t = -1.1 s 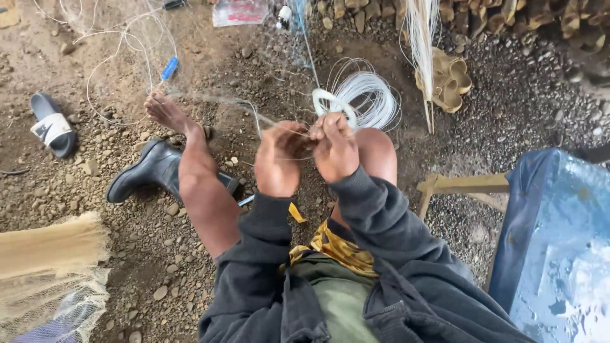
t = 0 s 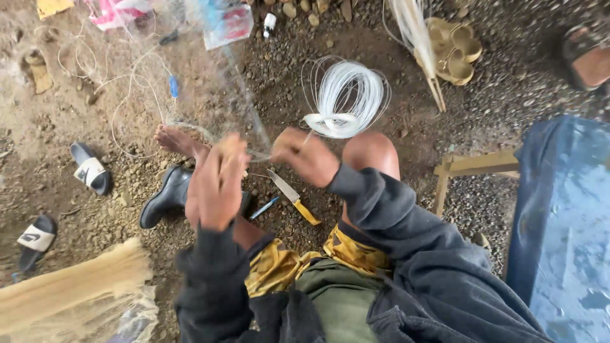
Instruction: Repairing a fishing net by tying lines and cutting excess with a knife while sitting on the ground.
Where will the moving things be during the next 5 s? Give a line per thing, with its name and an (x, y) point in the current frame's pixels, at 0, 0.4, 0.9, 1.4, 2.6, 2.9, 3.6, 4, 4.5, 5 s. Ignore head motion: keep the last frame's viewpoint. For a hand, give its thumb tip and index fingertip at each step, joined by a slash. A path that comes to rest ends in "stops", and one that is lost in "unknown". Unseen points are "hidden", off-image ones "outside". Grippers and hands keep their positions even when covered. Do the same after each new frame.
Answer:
wooden sticks with bundle of white lines: (416, 33) (416, 33) (442, 21) (388, 49) (325, 68) (229, 131) (211, 220) (264, 157) (272, 156) (248, 136)
translucent fishing net: (205, 81) (119, 14) (59, 39) (24, 53) (38, 56) outside outside outside outside outside
left hand: (236, 147)/(233, 136) (162, 113)/(172, 92) unknown
right hand: (278, 151)/(276, 156) (317, 130)/(298, 111) (438, 39)/(451, 28) (383, 86)/(388, 88) (374, 178)/(385, 167) (348, 191)/(349, 174) (315, 202)/(307, 193) (367, 164)/(366, 140) (364, 164)/(351, 131) (262, 146)/(250, 114)

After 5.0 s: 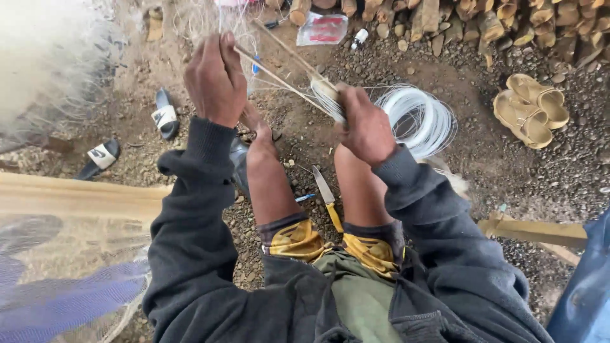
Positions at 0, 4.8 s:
wooden sticks with bundle of white lines: (331, 102) (506, 36)
translucent fishing net: (71, 62) (290, 47)
left hand: (229, 38)/(232, 46) (326, 156)/(331, 144)

